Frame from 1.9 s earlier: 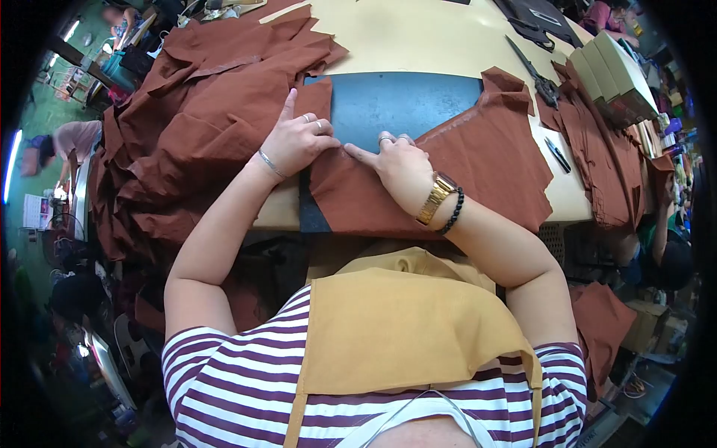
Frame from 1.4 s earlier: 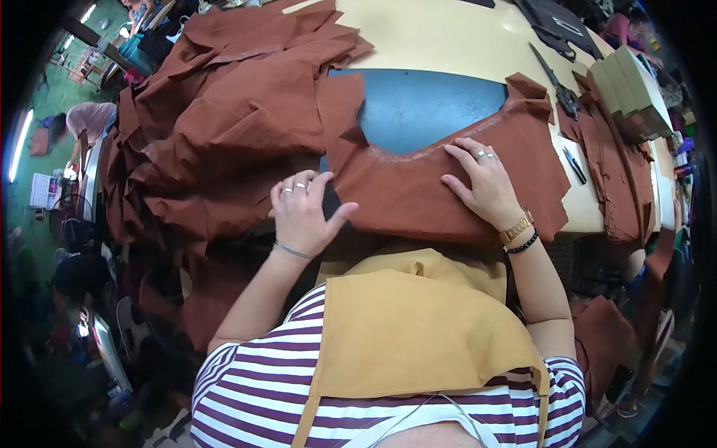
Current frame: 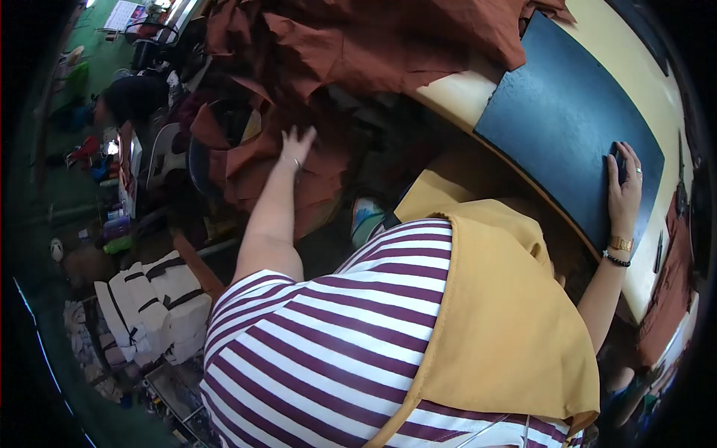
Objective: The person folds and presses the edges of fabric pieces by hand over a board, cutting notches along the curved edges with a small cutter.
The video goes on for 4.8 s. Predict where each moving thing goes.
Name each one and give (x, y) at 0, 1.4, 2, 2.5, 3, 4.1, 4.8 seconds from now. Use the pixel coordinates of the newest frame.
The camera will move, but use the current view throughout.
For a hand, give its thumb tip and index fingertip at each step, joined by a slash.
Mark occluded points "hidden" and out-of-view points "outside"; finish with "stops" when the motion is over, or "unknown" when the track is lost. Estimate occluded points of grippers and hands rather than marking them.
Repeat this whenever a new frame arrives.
rust-brown fabric piece with curved cutout: (280, 168) (277, 171) (296, 137) (296, 137) (296, 137) hidden hidden
rust-brown fabric piece with curved cutout: (409, 39) (409, 39) (409, 39) outside (587, 78) (619, 106) (619, 106)
left hand: (304, 129)/(286, 124) (338, 147)/(313, 136) (455, 18)/(452, 2) (637, 102)/(637, 96) (553, 116)/(568, 51) (553, 77)/(547, 44) (544, 61)/(539, 20)
right hand: (613, 158)/(620, 144) (613, 157)/(619, 144) (614, 162)/(623, 150) (644, 143)/(632, 115) (674, 200)/(671, 200) unknown

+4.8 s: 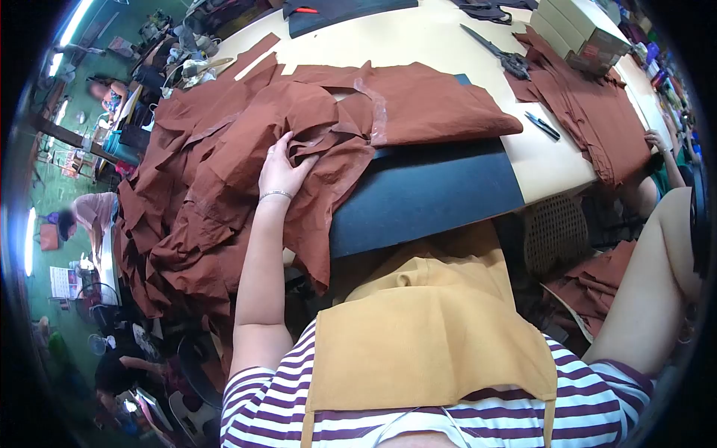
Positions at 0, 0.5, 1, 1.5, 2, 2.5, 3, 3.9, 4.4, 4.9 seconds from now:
rust-brown fabric piece with curved cutout: (383, 112) (383, 112) (383, 112) (359, 119) (377, 122) (380, 112) (375, 125) (433, 104) (429, 30) (396, 112)
rust-brown fabric piece with curved cutout: (258, 134) (256, 135) (248, 142) (207, 135) (230, 126) stops
left hand: (313, 159)/(288, 133) (315, 158)/(291, 131) (289, 143)/(292, 133) (167, 115)/(168, 98) (362, 190)/(327, 126) (291, 153)/(287, 146) (376, 230)/(370, 218) (383, 107)/(373, 83) (272, 95)/(273, 91) (366, 168)/(355, 134)
right hand: (644, 133)/(648, 121) (643, 143)/(650, 131) (614, 61)/(619, 31) (438, 127)/(425, 117) (434, 137)/(431, 122) (456, 112)/(445, 110) (411, 125)/(423, 106) (472, 111)/(478, 109) (485, 25)/outside (486, 120)/(489, 110)

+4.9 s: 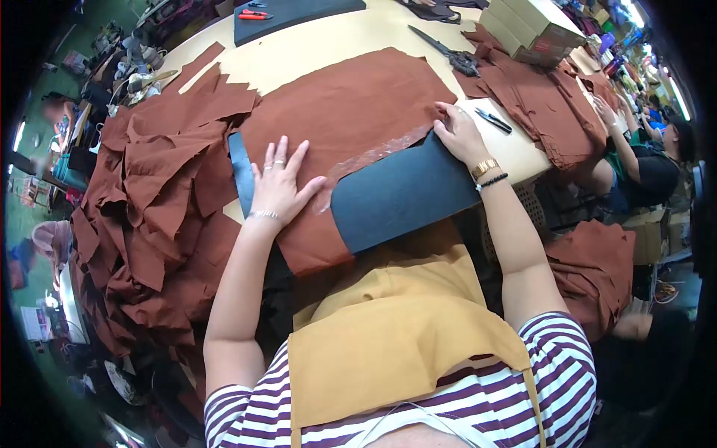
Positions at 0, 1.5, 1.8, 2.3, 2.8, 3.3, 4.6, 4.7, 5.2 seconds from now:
rust-brown fabric piece with curved cutout: (342, 118) (364, 84) (344, 97) (342, 96) (342, 97) (340, 97) (281, 117) stops
small black thread snips: (493, 120) (484, 22) (385, 161) (352, 158) (350, 158) (352, 160) (455, 115) (419, 133) (385, 119)
left hand: (314, 178)/(301, 143) (294, 152)/(288, 132) (301, 154)/(295, 139) (302, 155)/(296, 138) (301, 156)/(296, 140) (299, 153)/(293, 139) (337, 134)/(329, 123) (349, 128)/(343, 123) (342, 123)/(340, 121)
right hand: (435, 119)/(438, 109) (475, 24)/(480, 27) (382, 133)/(367, 153) (348, 140)/(335, 158) (346, 142)/(335, 161) (349, 145)/(338, 164) (451, 90)/(440, 112) (411, 110)/(402, 129) (381, 104)/(368, 117)

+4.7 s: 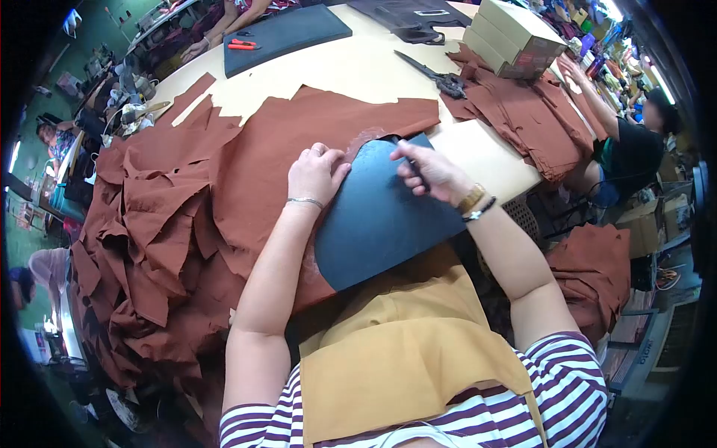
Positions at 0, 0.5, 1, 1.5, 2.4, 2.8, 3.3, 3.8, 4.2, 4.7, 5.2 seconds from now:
rust-brown fabric piece with curved cutout: (274, 151) (270, 154) (267, 155) (267, 155) (289, 152) (321, 187) (324, 241) (358, 230) (361, 230) (359, 229) (355, 229)
small black thread snips: (411, 164) (377, 150) (376, 153) (374, 154) (453, 131) (497, 144) stops
left hand: (343, 161)/(337, 156) (336, 156)/(334, 155) (334, 156)/(332, 154) (334, 155)/(332, 155) (312, 214)/(314, 159) (341, 123)/(290, 104) (321, 267)/(289, 219) (399, 214)/(386, 184) (398, 193)/(394, 179) (378, 182)/(390, 179) (366, 178)/(384, 180)
right hand: (402, 141)/(394, 159) (373, 135)/(361, 149) (373, 140)/(362, 153) (371, 139)/(361, 153) (446, 132)/(445, 133) (403, 179)/(407, 154) (431, 201)/(431, 189) (466, 100)/(460, 90) (425, 177)/(415, 172) (434, 181)/(421, 179) (432, 190)/(417, 180)

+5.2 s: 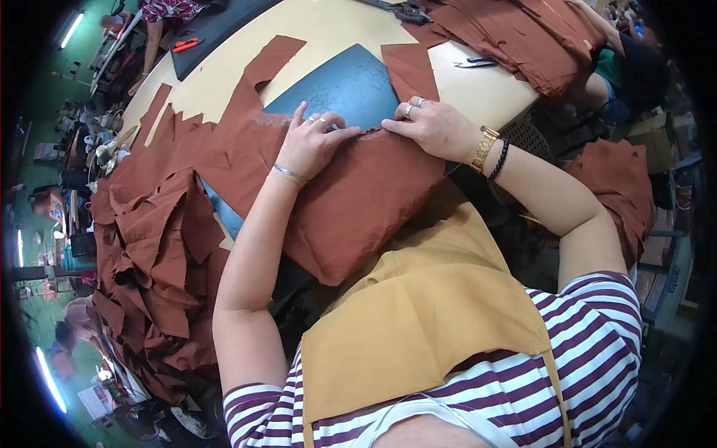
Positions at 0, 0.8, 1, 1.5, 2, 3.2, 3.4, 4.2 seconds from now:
rust-brown fabric piece with curved cutout: (336, 193) (332, 191) (330, 192) (329, 193) (372, 184) (381, 181) (380, 183) (384, 179)
left hand: (336, 135)/(356, 132) (319, 133)/(331, 130) (317, 131)/(331, 126) (311, 126)/(307, 107) (326, 222)/(307, 184) (329, 175)/(333, 163) stops
right hand: (411, 130)/(391, 123) (392, 140)/(371, 128) (388, 141)/(363, 126) (409, 137)/(403, 130) (386, 59)/(378, 52) (376, 120)/(362, 106) (372, 143)/(360, 113) (369, 132)/(370, 93)

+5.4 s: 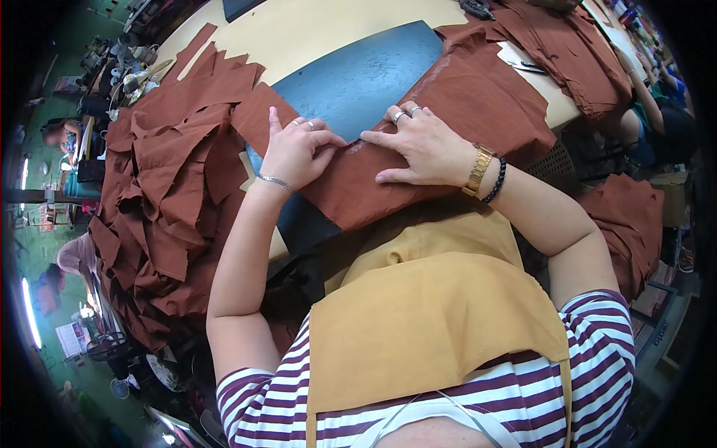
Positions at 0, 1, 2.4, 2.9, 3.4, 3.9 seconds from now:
rust-brown fabric piece with curved cutout: (420, 157) (411, 161) (198, 434) (257, 371) (215, 397) (215, 397)
rust-brown fabric piece with curved cutout: (177, 137) (177, 137) (177, 137) (177, 137) (177, 137) (248, 54)
left hand: (330, 149)/(337, 146) (319, 147)/(323, 142) outside (243, 328)/(240, 335) (214, 115)/(219, 81) (388, 106)/(405, 89)
right hand: (383, 177)/(369, 135) (375, 185)/(359, 140) (384, 96)/(378, 85) (381, 104)/(378, 92) (382, 104)/(383, 98) (425, 42)/(384, 61)

